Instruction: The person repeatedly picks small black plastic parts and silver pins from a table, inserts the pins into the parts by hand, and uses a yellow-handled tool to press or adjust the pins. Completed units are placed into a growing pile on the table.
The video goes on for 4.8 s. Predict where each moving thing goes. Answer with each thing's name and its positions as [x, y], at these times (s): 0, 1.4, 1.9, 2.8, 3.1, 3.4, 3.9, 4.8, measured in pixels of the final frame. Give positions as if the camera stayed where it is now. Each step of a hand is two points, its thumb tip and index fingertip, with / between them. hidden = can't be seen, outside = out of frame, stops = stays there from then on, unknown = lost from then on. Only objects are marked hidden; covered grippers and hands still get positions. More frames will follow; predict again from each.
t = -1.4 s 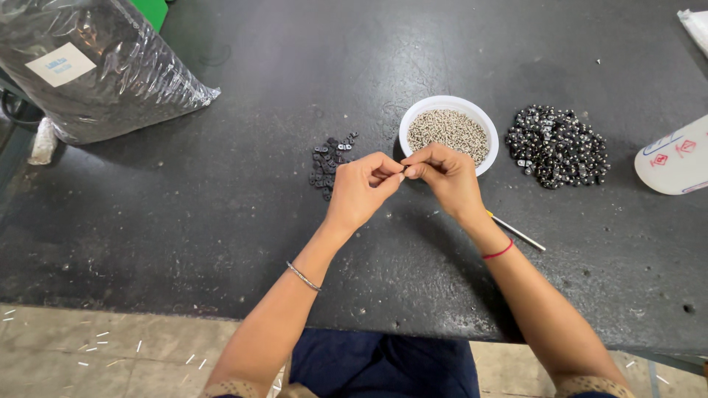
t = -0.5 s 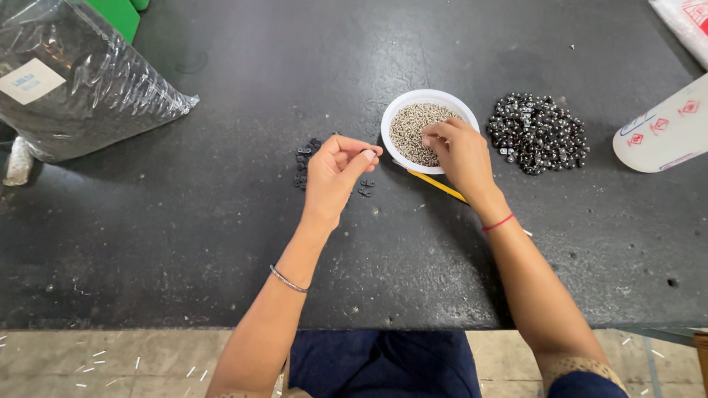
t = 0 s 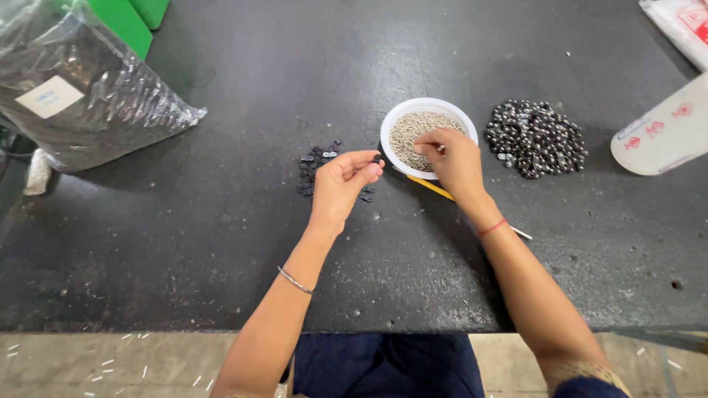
small black plastic part: [378, 159] [389, 172] hidden hidden hidden hidden hidden hidden
small black plastic part: hidden hidden hidden hidden hidden [341, 145] [375, 161] [373, 159]
left hand: [376, 167]/[377, 154] [386, 176]/[385, 171] [325, 140]/[324, 132] [332, 162]/[326, 144] [331, 157]/[328, 153] [335, 149]/[334, 147] [373, 166]/[371, 162] [372, 167]/[372, 153]
right hand: [418, 147]/[419, 142] [395, 165]/[393, 165] [533, 110]/[533, 102] [439, 133]/[438, 128] [441, 134]/[440, 129] [424, 152]/[424, 141] [424, 152]/[423, 151] [420, 147]/[423, 143]

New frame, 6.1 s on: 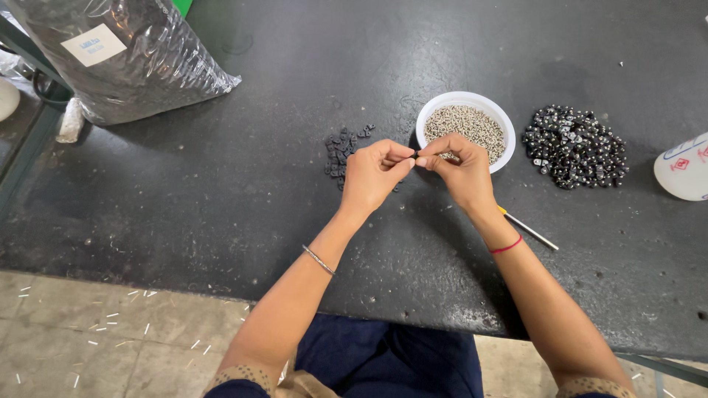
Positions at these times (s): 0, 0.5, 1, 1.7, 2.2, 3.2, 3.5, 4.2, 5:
small black plastic part: [415, 156] [417, 158] [422, 160] [424, 159] [425, 162] [403, 135] [399, 135] [384, 135] [409, 144]
left hand: [409, 160]/[409, 153] [411, 163]/[412, 156] [414, 167]/[417, 160] [418, 166]/[419, 159] [420, 168]/[421, 162] [401, 142]/[407, 132] [397, 141]/[404, 133] [388, 138]/[389, 138] [406, 149]/[410, 141]
right hand: [421, 160]/[426, 157] [423, 161]/[426, 153] [425, 165]/[426, 157] [429, 163]/[428, 154] [431, 162]/[431, 157] [449, 150]/[450, 144] [461, 136]/[467, 135] [452, 136]/[448, 131] [441, 140]/[438, 134]

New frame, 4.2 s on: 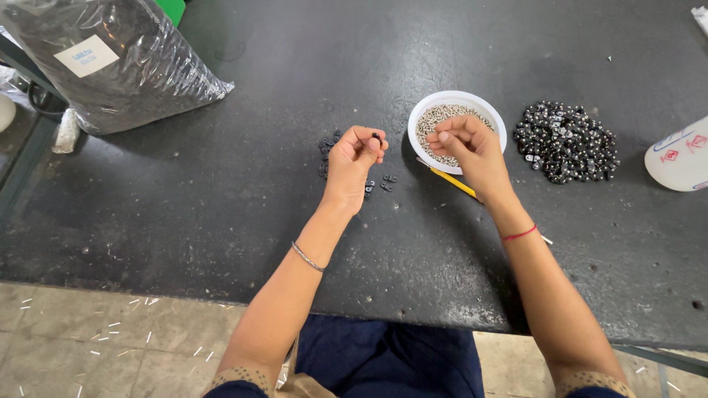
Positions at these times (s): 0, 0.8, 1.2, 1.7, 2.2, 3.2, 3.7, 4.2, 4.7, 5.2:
yellow-handled metal tool: [475, 195] [475, 195] [475, 195] [475, 195] [475, 195] [475, 195] [473, 194] [463, 158] [482, 170] [484, 178]
white bowl of silver pins: [457, 132] [457, 132] [457, 132] [457, 132] [457, 132] [457, 132] [455, 126] [450, 87] stops
small black plastic part: [376, 136] [400, 144] [407, 149] [412, 155] [411, 162] [404, 143] [391, 143] [397, 144] [395, 150] [397, 153]
left hand: [380, 139]/[381, 138] [398, 149]/[401, 141] [401, 152]/[402, 150] [405, 155]/[406, 155] [408, 166]/[404, 164] [399, 145]/[404, 134] [383, 136]/[391, 131] [395, 151]/[400, 140] [391, 154]/[396, 147] [392, 155]/[396, 149]
right hand: [443, 135]/[439, 130] [432, 139]/[428, 133] [421, 151]/[424, 146] [418, 154]/[424, 151] [417, 163]/[418, 157] [442, 157]/[440, 151] [458, 182]/[465, 182] [456, 147]/[463, 141] [446, 173]/[449, 162] [441, 175]/[445, 164]

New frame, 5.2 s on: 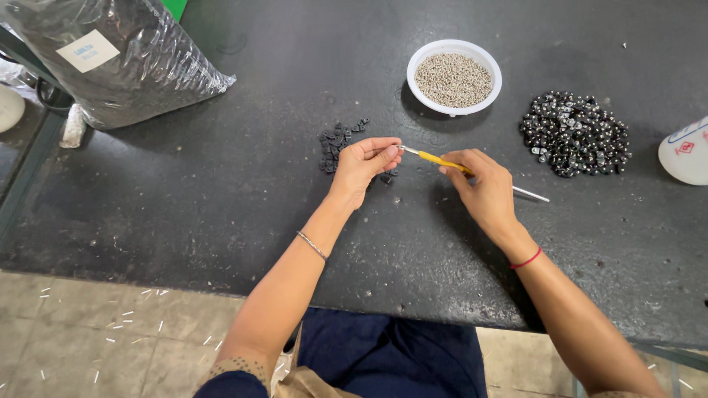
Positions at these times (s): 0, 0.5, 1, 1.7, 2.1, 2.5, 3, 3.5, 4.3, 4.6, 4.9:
left hand: [394, 149]/[398, 142] [393, 149]/[398, 142] [393, 148]/[398, 142] [399, 162]/[402, 155] [397, 162]/[401, 152] [396, 159]/[399, 149] [399, 159]/[402, 150] stops
right hand: [443, 169]/[447, 157] [445, 169]/[449, 158] [449, 168]/[450, 158] [452, 169]/[449, 169] [452, 172]/[453, 171] [450, 174]/[454, 167] [454, 170]/[457, 164] [456, 168]/[457, 164] [449, 171]/[457, 163] [458, 162]/[457, 162] [456, 163]/[457, 163]

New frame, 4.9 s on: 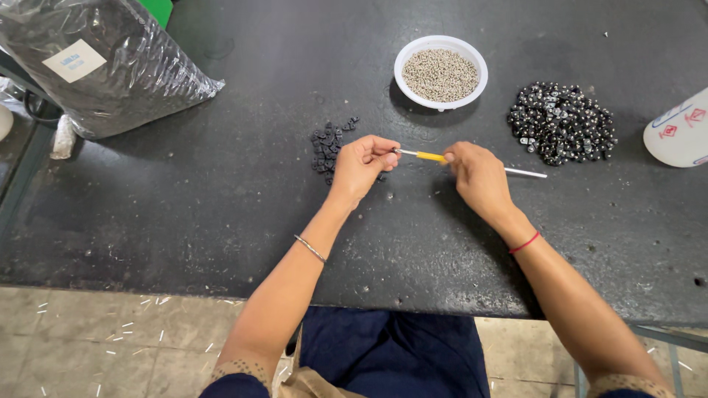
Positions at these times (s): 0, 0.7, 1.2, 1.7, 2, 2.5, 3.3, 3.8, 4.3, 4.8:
yellow-handled metal tool: [471, 164] [467, 166] [517, 172] [511, 178] [511, 178] [511, 178] [511, 178] [520, 181] [536, 178] [538, 176]
small black plastic part: [396, 150] [393, 149] [394, 149] [439, 159] hidden hidden hidden hidden hidden hidden
handful of silver pins: hidden hidden hidden hidden hidden hidden hidden hidden [454, 66] [435, 59]
left hand: [393, 156]/[396, 147] [392, 154]/[394, 145] [391, 152]/[397, 141] [411, 171]/[402, 137] [373, 133]/[375, 125] [401, 166]/[392, 150] [397, 99]/[399, 81] [475, 80]/[477, 55] [461, 57]/[466, 48] [426, 16]/[439, 19]
right hand: [447, 156]/[447, 156] [440, 162]/[443, 155] [472, 156]/[483, 152] [452, 163]/[450, 152] [578, 118]/[586, 106] [558, 119]/[555, 113] [548, 115]/[547, 110] [486, 183]/[487, 167] [509, 175]/[511, 165] [511, 171]/[513, 162]

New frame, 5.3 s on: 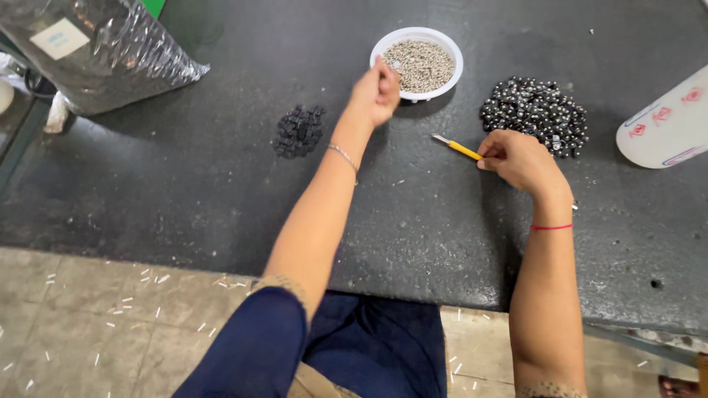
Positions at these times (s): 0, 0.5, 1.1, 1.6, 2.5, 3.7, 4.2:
handful of silver pins: [384, 88] [401, 147] [388, 163] stops
left hand: [383, 36]/[388, 60] [427, 132]/[406, 148] [402, 128]/[416, 133] [414, 128]/[418, 126] [331, 115]/[325, 111] [384, 163]/[381, 160] [383, 167]/[381, 165]
right hand: [482, 165]/[485, 155] [481, 164]/[484, 154] [440, 147]/[442, 138] [435, 152]/[437, 144] [410, 148]/[405, 135] [395, 159]/[397, 156] [400, 163]/[395, 156]

